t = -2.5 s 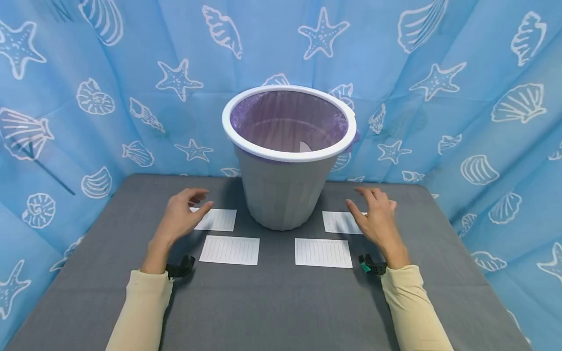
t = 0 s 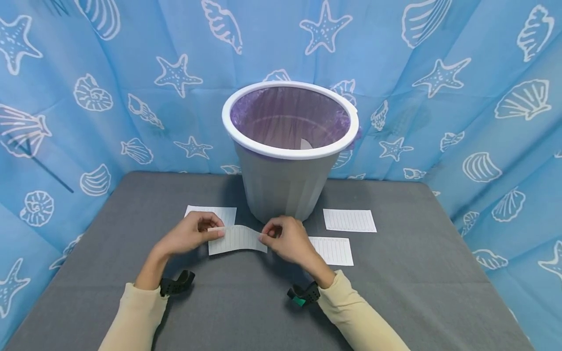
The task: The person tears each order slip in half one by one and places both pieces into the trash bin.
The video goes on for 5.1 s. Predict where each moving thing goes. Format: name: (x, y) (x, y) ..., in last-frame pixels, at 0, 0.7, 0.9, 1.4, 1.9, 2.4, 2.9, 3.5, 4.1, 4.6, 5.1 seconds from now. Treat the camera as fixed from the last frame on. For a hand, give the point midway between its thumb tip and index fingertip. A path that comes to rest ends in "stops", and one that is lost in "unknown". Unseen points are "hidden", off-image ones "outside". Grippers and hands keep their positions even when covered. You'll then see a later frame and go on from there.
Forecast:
white lined order slip: (238, 238) (274, 215) (286, 217) (292, 220) (284, 222) (287, 224) (286, 225) (281, 225) (272, 218) (263, 211) (255, 210)
left hand: (229, 233) (260, 203) (272, 205) (278, 208) (282, 208) (289, 210) (291, 210) (285, 206) (276, 201) (267, 195) (258, 190)
right hand: (267, 238) (312, 205) (324, 205) (326, 207) (317, 210) (305, 211) (298, 211) (296, 209) (304, 205) (312, 202) (318, 201)

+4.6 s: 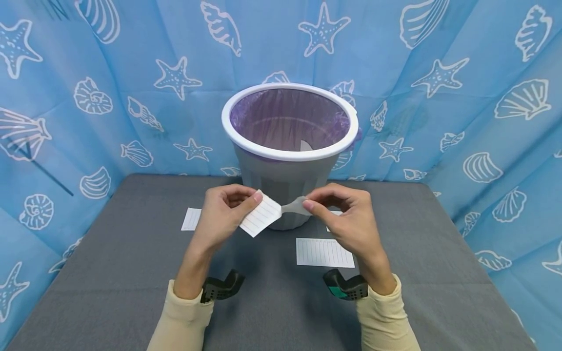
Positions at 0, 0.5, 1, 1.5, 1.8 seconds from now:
white lined order slip: (263, 213) (255, 211) (240, 194) (220, 117) (241, 85)
left hand: (267, 196) (258, 191) (241, 170) (226, 88) (246, 55)
right hand: (311, 203) (318, 201) (343, 174) (371, 94) (349, 63)

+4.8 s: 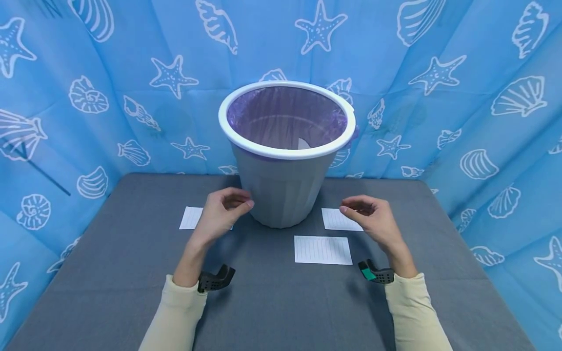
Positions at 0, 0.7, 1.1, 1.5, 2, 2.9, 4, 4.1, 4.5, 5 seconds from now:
white lined order slip: (322, 250) (322, 250) (320, 250) (318, 254) (311, 243) (285, 221) (281, 227) (281, 227) (275, 222) (259, 217)
left hand: (257, 200) (306, 237) (306, 245) (307, 252) (306, 237) (286, 210) (281, 208) (281, 208) (278, 205) (269, 200)
right hand: (346, 206) (336, 238) (333, 245) (330, 246) (317, 234) (298, 210) (295, 211) (295, 211) (296, 210) (303, 208)

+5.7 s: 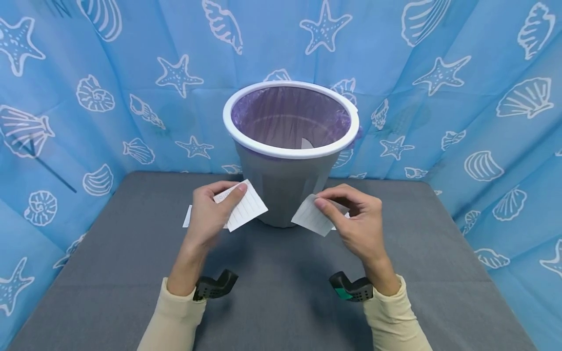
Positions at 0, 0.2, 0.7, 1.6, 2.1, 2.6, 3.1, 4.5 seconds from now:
white lined order slip: (244, 205) (234, 191) (232, 98) hidden hidden hidden hidden hidden
white lined order slip: (188, 217) (188, 217) (188, 217) (188, 217) (188, 217) (188, 217) (188, 217) (212, 218)
left hand: (251, 186) (241, 169) (244, 72) (283, 62) (266, 102) (260, 177) (252, 199) (204, 214)
right hand: (323, 200) (335, 184) (355, 86) (324, 68) (346, 103) (335, 178) (309, 205) (232, 228)

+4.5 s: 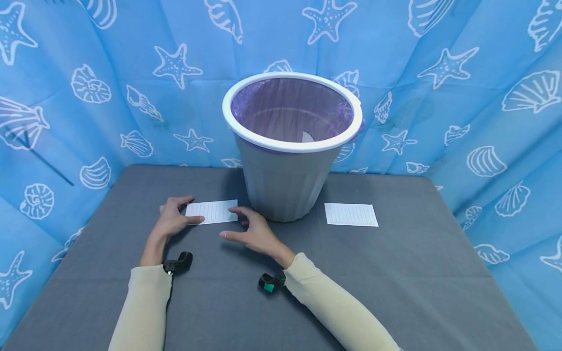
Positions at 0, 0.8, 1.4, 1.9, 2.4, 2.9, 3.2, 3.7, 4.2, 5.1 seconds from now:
white lined order slip: (212, 212) (206, 220) (211, 222) (253, 211) (286, 213) (290, 215) (288, 218) (283, 220) (268, 212) (257, 205)
left hand: (203, 208) (204, 212) (207, 209) (238, 201) (272, 203) (291, 205) (290, 207) (286, 203) (274, 194) (256, 183)
right hand: (231, 222) (222, 216) (228, 215) (267, 202) (299, 202) (299, 206) (295, 207) (296, 206) (306, 202) (326, 193)

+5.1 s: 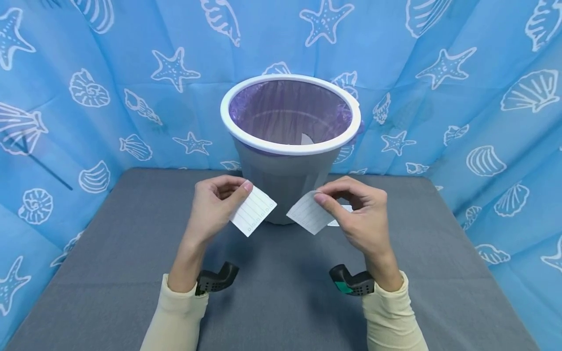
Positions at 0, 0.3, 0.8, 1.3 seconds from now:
white lined order slip: (253, 210) (244, 195) (236, 95) (265, 69)
left hand: (255, 185) (247, 168) (242, 63) (276, 38)
right hand: (324, 195) (343, 173) (356, 71) (311, 39)

